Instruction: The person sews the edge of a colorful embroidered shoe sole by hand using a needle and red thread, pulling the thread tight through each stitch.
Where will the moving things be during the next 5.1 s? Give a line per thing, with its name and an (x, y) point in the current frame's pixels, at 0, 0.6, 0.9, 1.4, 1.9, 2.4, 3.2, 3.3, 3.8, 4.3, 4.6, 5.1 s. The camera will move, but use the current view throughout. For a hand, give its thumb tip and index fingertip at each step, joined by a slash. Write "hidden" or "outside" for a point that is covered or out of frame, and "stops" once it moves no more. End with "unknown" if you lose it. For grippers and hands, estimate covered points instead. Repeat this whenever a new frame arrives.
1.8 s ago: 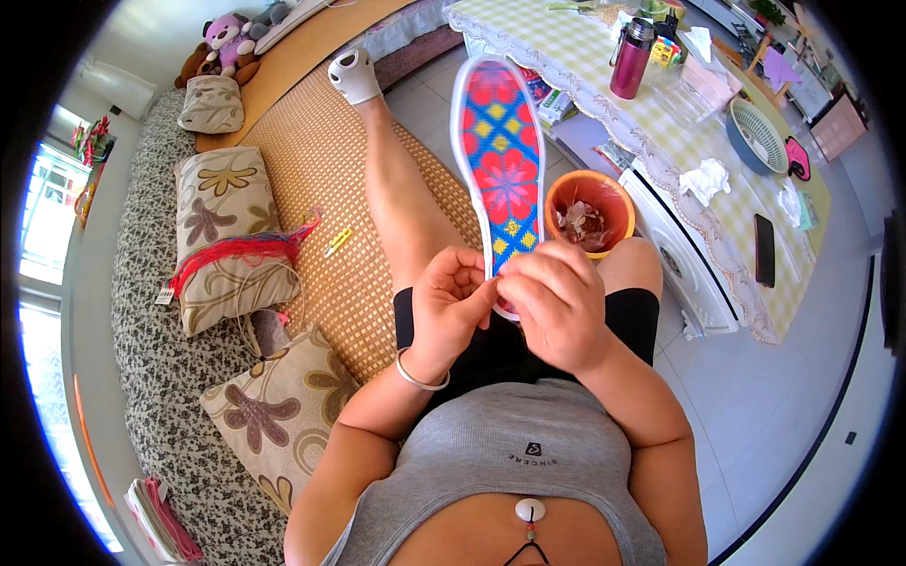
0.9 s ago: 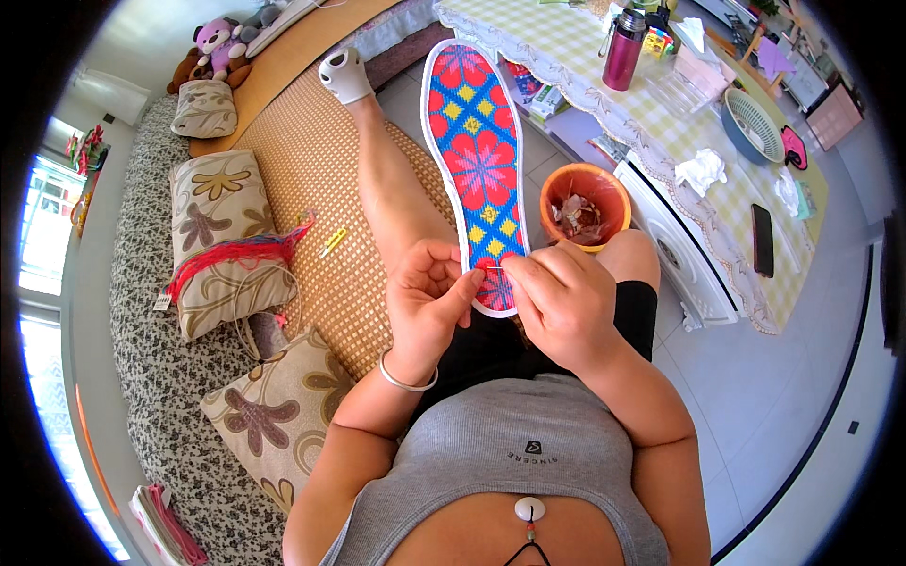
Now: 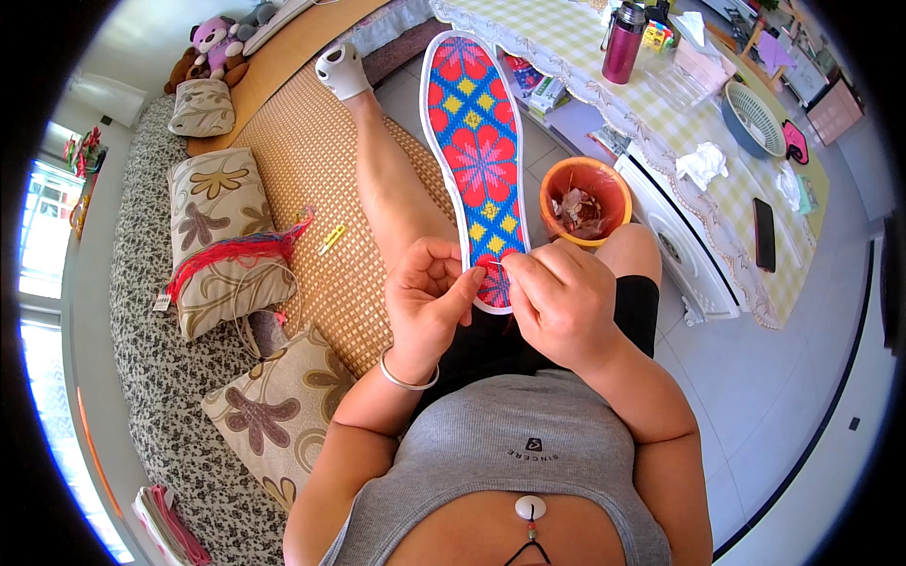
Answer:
colorful embroidered insole: (480, 168) (502, 163) (494, 170) (518, 195) (363, 183) (388, 188) (454, 176) (467, 178) (489, 178) (431, 175) (469, 168) (470, 170)
needle with red thread: (495, 263) (516, 300) (526, 317) (540, 343) (503, 316) (453, 278) (475, 337) (494, 339) (492, 277) (599, 230) (507, 266) (491, 262)
left hand: (477, 270)/(468, 258) (492, 276)/(485, 267) (482, 272)/(474, 264) (497, 283)/(493, 264) (391, 244)/(419, 235) (414, 245)/(453, 254) (454, 275)/(462, 256) (461, 276)/(462, 257) (483, 269)/(475, 258) (438, 255)/(427, 248) (467, 262)/(456, 250) (475, 269)/(461, 255)
right hand: (515, 277)/(516, 261) (512, 282)/(508, 253) (548, 246)/(555, 235) (553, 222)/(542, 221) (658, 207)/(655, 191) (481, 284)/(479, 276) (491, 279)/(493, 263) (500, 272)/(499, 259) (504, 274)/(505, 262) (756, 207)/(755, 187) (528, 272)/(530, 260) (509, 275)/(511, 260)

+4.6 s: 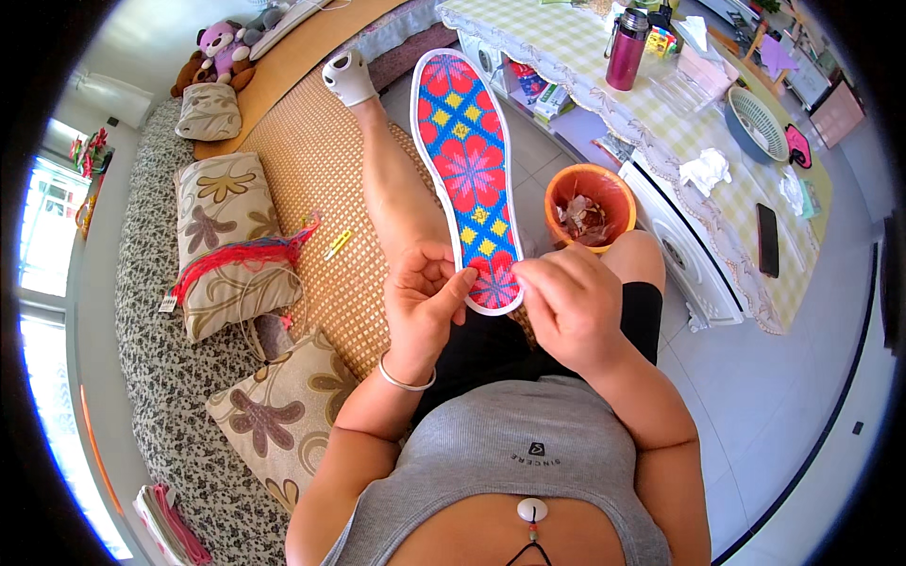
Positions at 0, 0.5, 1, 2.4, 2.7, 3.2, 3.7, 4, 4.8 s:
colorful embroidered insole: (471, 177) (473, 178) (494, 176) (355, 189) (400, 194) (406, 196) (468, 183) (479, 180) (414, 175)
needle with red thread: (510, 273) (493, 269) hidden hidden (470, 282) (460, 283) hidden hidden (610, 240)
left hand: (470, 269)/(459, 257) (478, 276)/(464, 262) (487, 283)/(476, 278) (382, 249)/(410, 231) (427, 253)/(459, 255) (440, 252)/(465, 257) (465, 278)/(467, 263) (474, 272)/(466, 258) (427, 255)/(416, 249)
right hand: (530, 279)/(531, 268) (511, 282)/(513, 268) (510, 295)/(507, 273) (689, 211)/(680, 199) (500, 289)/(502, 274) (487, 290)/(485, 282) (503, 279)/(503, 265) (533, 246)/(533, 233) (778, 221)/(771, 204)

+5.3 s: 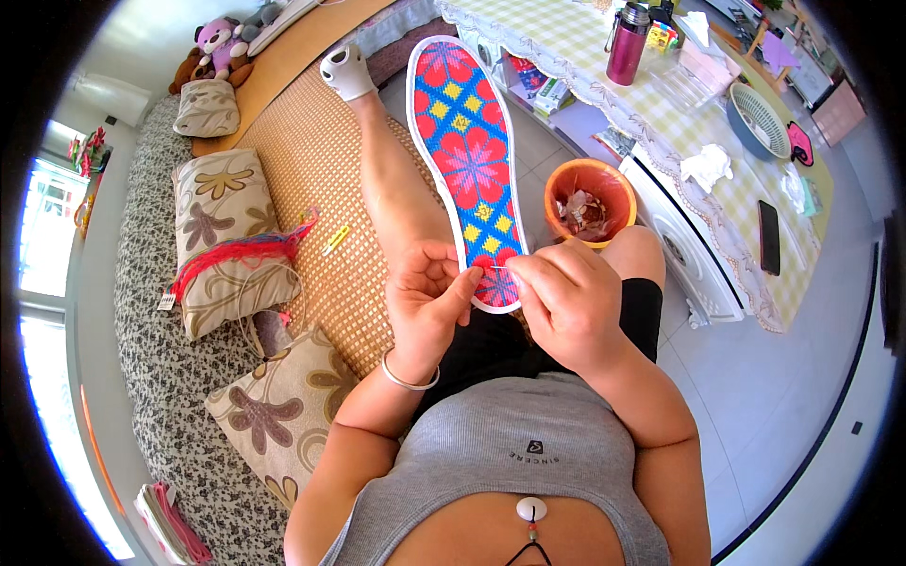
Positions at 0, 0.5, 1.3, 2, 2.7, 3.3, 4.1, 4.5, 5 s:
colorful embroidered insole: (470, 171) (478, 172) (414, 177) (490, 185) (393, 194) (405, 195) (475, 179) (481, 180) (433, 174)
needle with red thread: (500, 267) (498, 267) (494, 326) hidden hidden (449, 284) (481, 278) (492, 276) (620, 227)
left hand: (475, 269)/(463, 254) (481, 275)/(470, 264) (465, 268)/(459, 252) (485, 280)/(481, 262) (415, 250)/(449, 249) (422, 249)/(459, 259) (471, 272)/(459, 256) (481, 274)/(470, 261) (442, 260)/(430, 251)
right hand: (523, 281)/(524, 262) (515, 286)/(516, 264) (526, 259)/(520, 254) (528, 244)/(519, 245) (567, 238)/(566, 231) (477, 290)/(473, 280) (524, 252)/(522, 235) (507, 272)/(505, 261) (793, 214)/(792, 201)

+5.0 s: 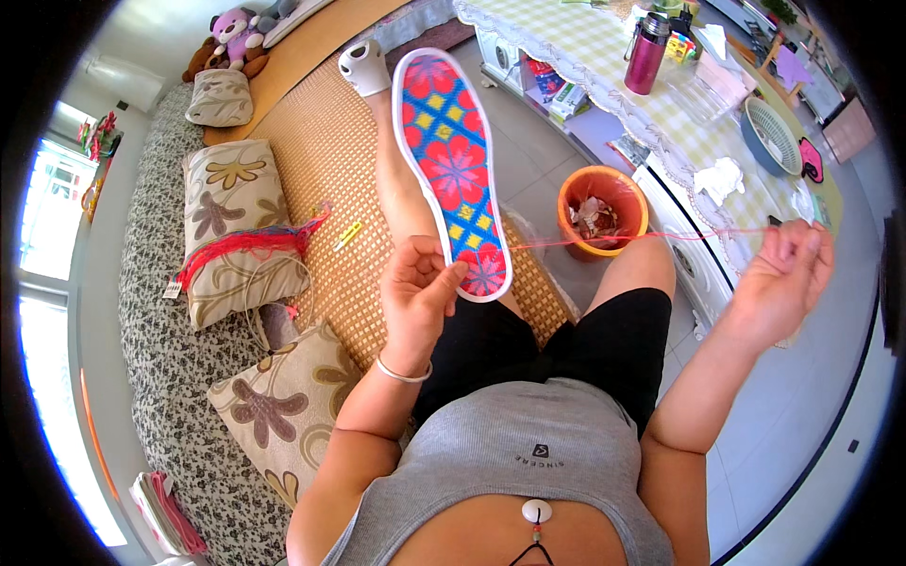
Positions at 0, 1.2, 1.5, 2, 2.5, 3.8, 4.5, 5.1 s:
colorful embroidered insole: (454, 174) (512, 176) (515, 175) (477, 171) (497, 184) (456, 205) (459, 204) (513, 197)
needle with red thread: (637, 236) hidden hidden (501, 330) (542, 340) (480, 285) (485, 287) (494, 311)
left hand: (459, 261)/(447, 251) (500, 285)/(491, 277) (498, 283)/(488, 278) (494, 272)/(486, 258) (509, 276)/(510, 263) (454, 251)/(499, 264) (462, 266)/(501, 261) (505, 285)/(502, 272)
right hand: (804, 232)/(805, 219) (526, 293)/(526, 274) (524, 295)/(528, 264) (543, 256)/(533, 255) (548, 250)/(539, 252) (505, 301)/(509, 285) (508, 300)/(512, 285) (540, 276)/(532, 268)

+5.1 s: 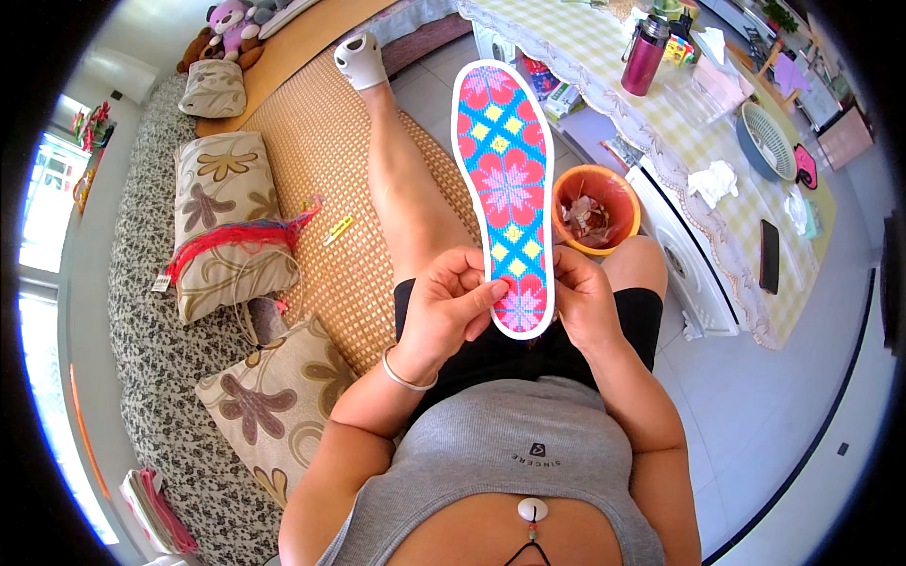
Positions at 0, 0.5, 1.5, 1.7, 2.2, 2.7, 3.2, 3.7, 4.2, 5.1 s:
colorful embroidered insole: (510, 194) (506, 191) (449, 191) (447, 191) (449, 191) (489, 185) (519, 196) (517, 188) (479, 171) (493, 179)
needle with red thread: (490, 309) (495, 327) (494, 287) (493, 288) (493, 288) (499, 293) (504, 297) (509, 301) (512, 290) (516, 272)
left hand: (500, 283)/(497, 269) (486, 277)/(509, 258) (467, 252)/(492, 262) (469, 253)/(494, 262) (465, 254)/(493, 264) (483, 277)/(502, 258) (502, 285)/(500, 262) (509, 281)/(501, 255) (482, 263)/(471, 243) (500, 284)/(486, 267)
right hand: (535, 274)/(527, 266) (520, 282)/(523, 277) (511, 295)/(519, 287) (511, 295)/(519, 287) (510, 294)/(520, 289) (508, 289)/(516, 282) (531, 275)/(521, 270) (520, 301)/(521, 289) (756, 235)/(757, 220) (528, 295)/(529, 275)

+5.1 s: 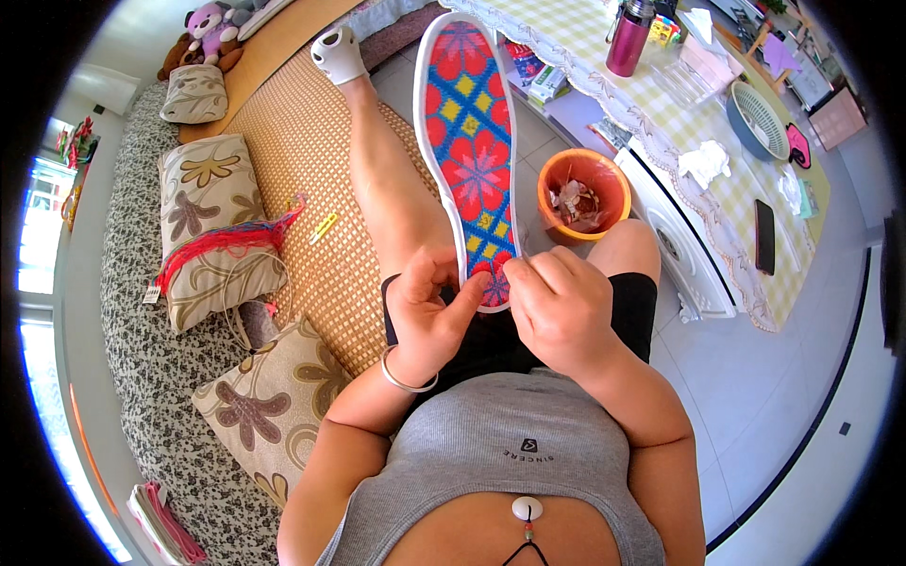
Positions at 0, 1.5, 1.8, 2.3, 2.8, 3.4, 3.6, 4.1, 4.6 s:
colorful embroidered insole: (471, 168) (329, 147) (415, 170) (416, 175) (417, 174) (418, 175) (441, 172) (462, 162) (432, 159)
needle with red thread: (500, 265) (571, 222) (539, 236) (460, 270) (461, 271) (462, 273) (475, 269) (513, 256) (555, 242)
left hand: (484, 277)/(469, 261) (379, 239)/(386, 212) (425, 232)/(457, 228) (433, 239)/(465, 242) (438, 237)/(466, 244) (434, 252)/(465, 245) (453, 267)/(468, 241) (465, 260)/(458, 239) (442, 242)/(433, 233)
right hand: (514, 288)/(514, 268) (736, 202)/(736, 200) (533, 255)/(535, 245) (482, 292)/(487, 272) (484, 293)/(490, 275) (484, 296)/(489, 276) (484, 290)/(488, 274) (541, 239)/(547, 217) (700, 230)/(690, 231)

